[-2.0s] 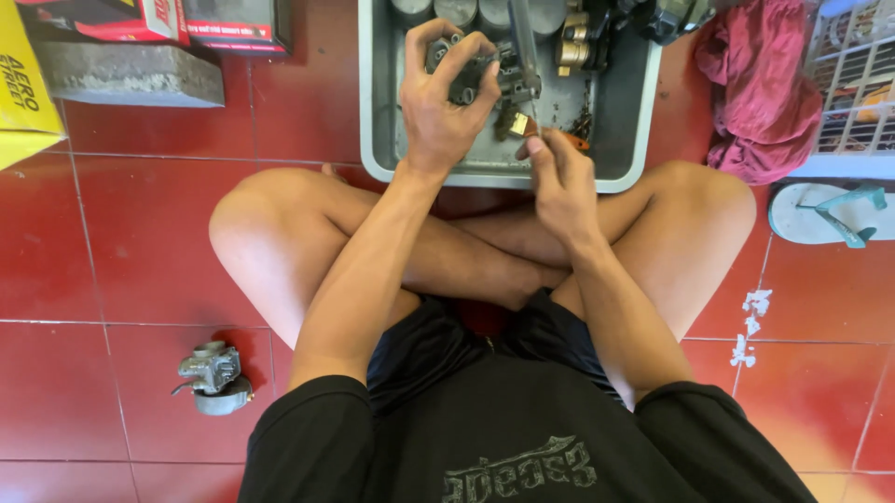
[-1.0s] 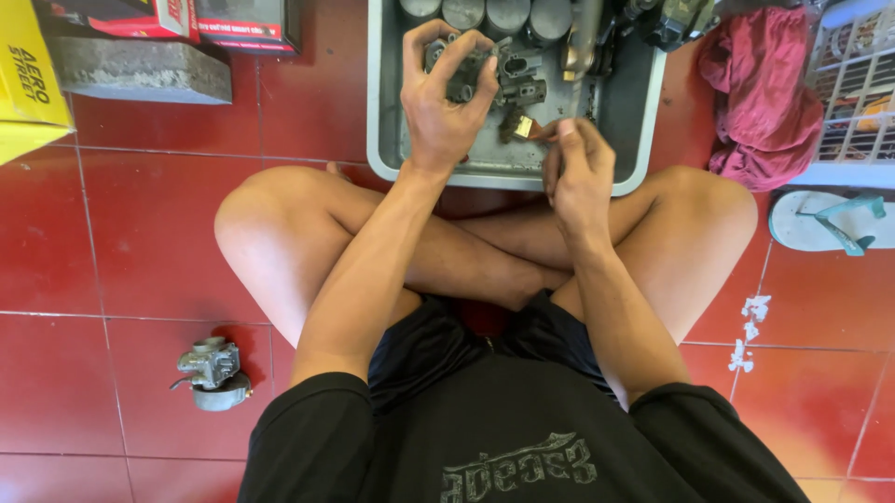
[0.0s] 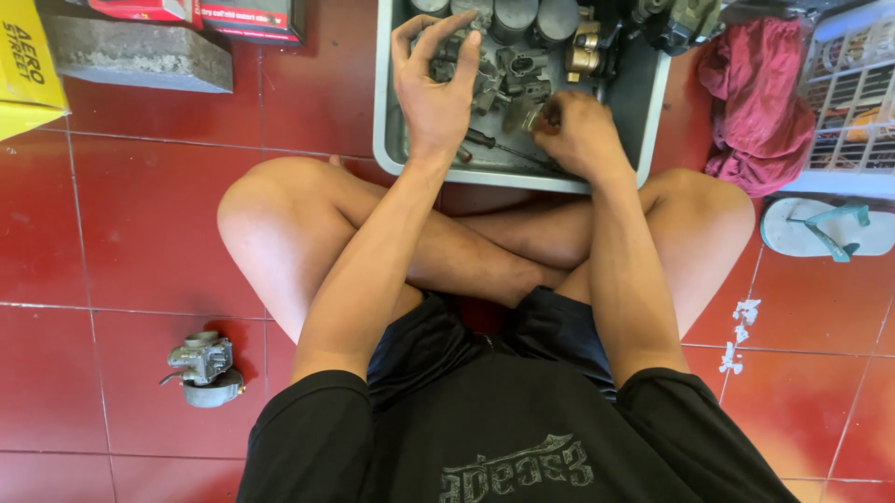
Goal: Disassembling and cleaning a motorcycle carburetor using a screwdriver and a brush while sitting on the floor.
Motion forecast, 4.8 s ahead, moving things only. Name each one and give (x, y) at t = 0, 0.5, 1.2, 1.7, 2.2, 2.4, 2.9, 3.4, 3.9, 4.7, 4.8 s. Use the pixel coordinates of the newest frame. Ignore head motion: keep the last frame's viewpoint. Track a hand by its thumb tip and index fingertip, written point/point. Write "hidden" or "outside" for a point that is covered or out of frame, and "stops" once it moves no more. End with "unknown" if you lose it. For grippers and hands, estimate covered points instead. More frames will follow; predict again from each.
orange-handled brush: (540, 119) (551, 71) (548, 80) (582, 69) (560, 76) (545, 91) (601, 63) (523, 92) (548, 84) (579, 88) (566, 101)
dark grey carburetor body with ports: (454, 59) (472, 69) (485, 78) (499, 79) (507, 87) (505, 94) (481, 72) (494, 109) (507, 98) (497, 98) (498, 97)
left hand: (479, 42)/(470, 20) (503, 63)/(502, 44) (516, 90)/(490, 40) (516, 96)/(499, 37) (517, 109)/(497, 24) (529, 107)/(496, 19) (471, 64)/(473, 35) (477, 70)/(493, 63) (495, 55)/(513, 80) (486, 63)/(500, 63) (489, 65)/(496, 61)
right hand: (542, 134)/(554, 122) (551, 86)/(541, 75) (540, 97)/(547, 84) (568, 85)/(575, 72) (552, 91)/(559, 83) (539, 102)/(545, 93) (588, 91)/(597, 44) (490, 139)/(493, 79) (557, 94)/(559, 50) (585, 88)/(570, 88) (596, 96)/(574, 106)

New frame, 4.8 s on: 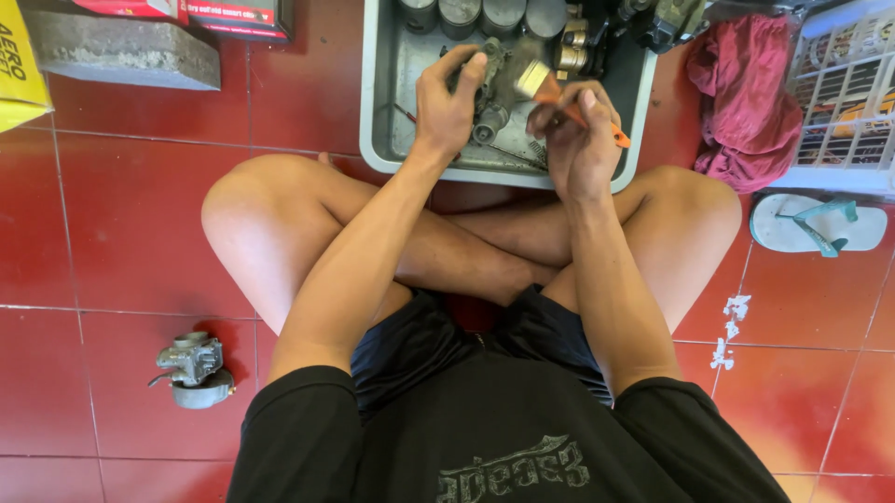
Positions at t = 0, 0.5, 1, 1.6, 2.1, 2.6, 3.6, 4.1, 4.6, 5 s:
orange-handled brush: (559, 101) (549, 100) (564, 87) (534, 99) (519, 105) (521, 129) (539, 105) (527, 106) (557, 90) (563, 96)
dark grey carburetor body with ports: (491, 95) (487, 91) (490, 90) (463, 73) (469, 74) (467, 73) (480, 52) (484, 69) (498, 63) (503, 63)
left hand: (482, 62)/(489, 58) (477, 59)/(474, 51) (478, 57)/(483, 57) (424, 23)/(465, 40) (444, 25)/(486, 60) (437, 28)/(475, 59) (456, 35)/(470, 44) (458, 36)/(491, 49) (512, 76)/(503, 66) (513, 84)/(510, 79)
right hand: (589, 95)/(567, 105) (569, 102)/(556, 111) (570, 90)/(551, 85) (531, 122)/(519, 112) (529, 127)/(506, 129) (515, 140)/(505, 147) (523, 125)/(515, 106) (505, 132)/(500, 116) (537, 105)/(534, 83) (558, 114)/(546, 100)

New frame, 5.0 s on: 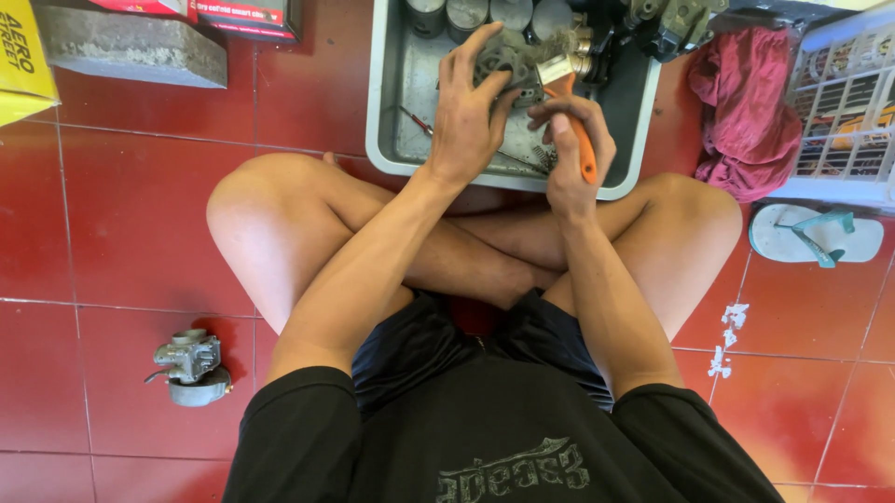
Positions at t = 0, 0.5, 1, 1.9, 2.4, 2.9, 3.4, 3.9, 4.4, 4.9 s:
orange-handled brush: (566, 105) (571, 97) (551, 92) (548, 88) (582, 93) (585, 90) (595, 99) (578, 130) (537, 128) (272, 162)
dark grey carburetor body with ports: (506, 70) (524, 82) (518, 85) (521, 93) (524, 80) (522, 71) (492, 52) (446, 46) (466, 27) (219, 195)
left hand: (515, 92)/(513, 86) (514, 105)/(520, 102) (517, 110)/(516, 107) (503, 113)/(510, 100) (505, 112)/(514, 100) (513, 94)/(509, 78) (474, 53)/(474, 43) (404, 47)/(436, 30) (426, 11)/(437, 19) (180, 198)/(218, 175)
right hand: (561, 121)/(549, 107) (568, 108)/(553, 99) (542, 103)/(555, 79) (547, 103)/(552, 77) (589, 101)/(588, 92) (592, 96)/(588, 88) (600, 99)/(599, 87) (589, 99)/(572, 125) (532, 106)/(517, 94) (221, 175)/(219, 139)

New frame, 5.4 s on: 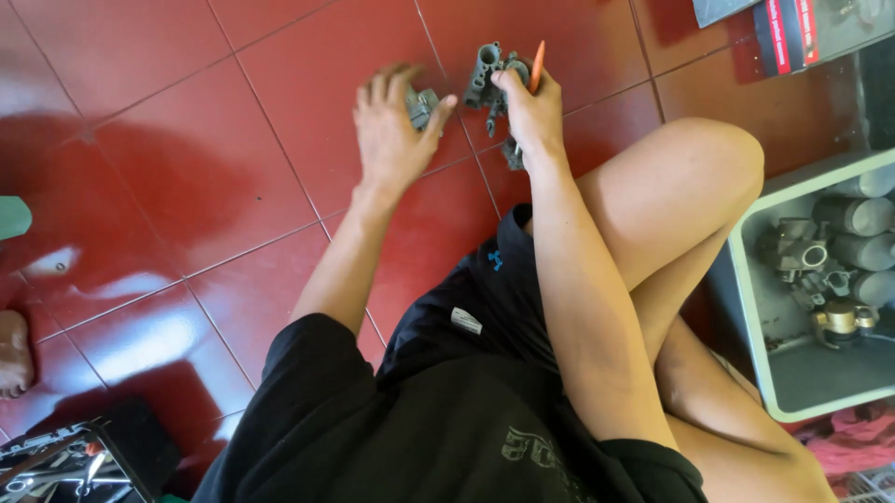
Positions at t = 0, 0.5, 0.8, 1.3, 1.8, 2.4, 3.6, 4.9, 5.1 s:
orange-handled brush: (533, 87) (476, 91) (456, 97) (451, 112) (456, 122) (455, 126) (601, 179) outside outside
dark grey carburetor body with ports: (495, 84) (440, 84) (418, 91) (413, 105) (416, 117) (412, 123) (726, 268) stops
silver carburetor with round intake collar: (418, 108) (398, 122) (379, 124) (373, 132) (366, 151) (362, 157) (684, 312) stops
silver carburetor body with open float chamber: (797, 250) (797, 250) (797, 250) (797, 250) (797, 250) (797, 250) hidden (776, 199) (847, 172)
left hand: (453, 102)/(417, 70) (425, 157)/(403, 102) (413, 157)/(381, 105) (405, 169)/(339, 106) (389, 180)/(333, 159) (389, 187)/(331, 165) (373, 172)/(333, 150) (802, 249)/(814, 188) (876, 226)/(874, 149)
right hand: (501, 77)/(500, 71) (449, 100)/(457, 66) (438, 113)/(437, 77) (439, 124)/(443, 90) (443, 130)/(442, 113) (441, 133)/(441, 116) (659, 158)/(572, 136) outside outside

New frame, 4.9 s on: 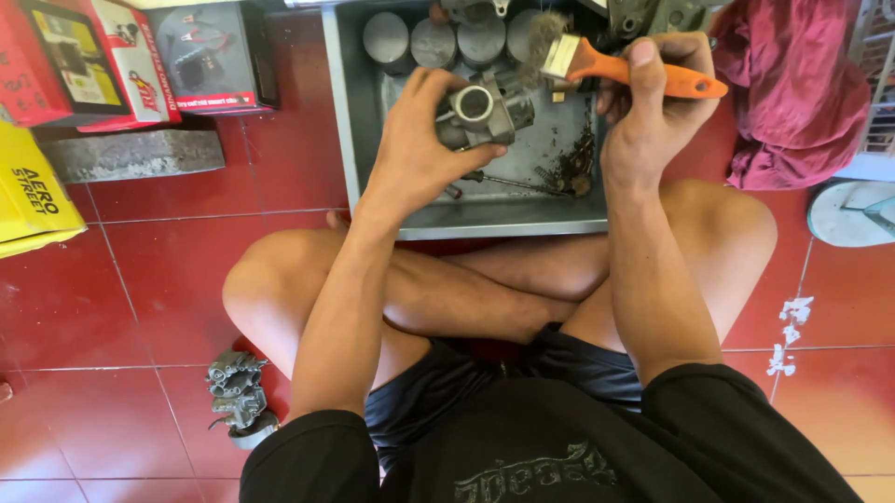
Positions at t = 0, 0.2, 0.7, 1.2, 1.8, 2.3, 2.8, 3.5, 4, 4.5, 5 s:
orange-handled brush: (615, 70) (659, 42) (702, 129) (724, 144) hidden hidden (755, 149) (757, 234) (748, 250) (707, 207) (666, 166)
dark-handled screwdriver: (501, 182) (501, 182) (501, 182) (501, 182) hidden hidden (740, 114) (744, 171) (725, 177) (722, 139) (682, 153)
silver carburetor body with open float chamber: (475, 116) (480, 71) (514, 19) (560, 24) (548, 125) (550, 139) (585, 6) outside outside outside outside
left hand: (497, 152)/(465, 96) (492, 111)/(468, 45) (495, 3)/outside outside (576, 52)/(622, 93) (582, 72)/(630, 119) outside outside outside outside outside
right hand: (648, 49)/(648, 62) (679, 56)/(686, 40) (703, 117)/(715, 120) (738, 133)/(738, 133) (571, 145)/(579, 123) (535, 145)/(544, 156) (720, 121)/(763, 101) (731, 193)/(776, 191) (705, 207)/(762, 202) (687, 160)/(748, 139) (726, 247)/(669, 154)

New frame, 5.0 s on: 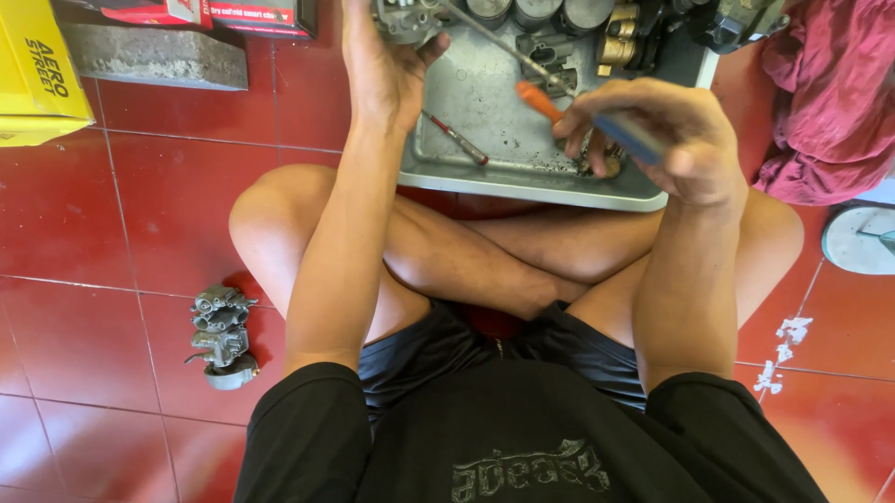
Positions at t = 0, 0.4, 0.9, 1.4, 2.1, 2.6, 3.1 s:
orange-handled brush: (559, 117) (500, 119) stops
dark-handled screwdriver: (576, 98) (509, 107) (514, 109) (519, 97) (507, 136) (503, 135) (510, 111)
silver carburetor body with open float chamber: (411, 18) (387, 24) (418, 24) (416, 31) (401, 33) (413, 33) (425, 33)
right hand: (677, 163)/(587, 104) (522, 133)/(510, 109) (531, 113)/(515, 137) (527, 108)/(538, 108) (520, 121)/(502, 143) (519, 125)/(498, 148) (525, 117)/(519, 112)

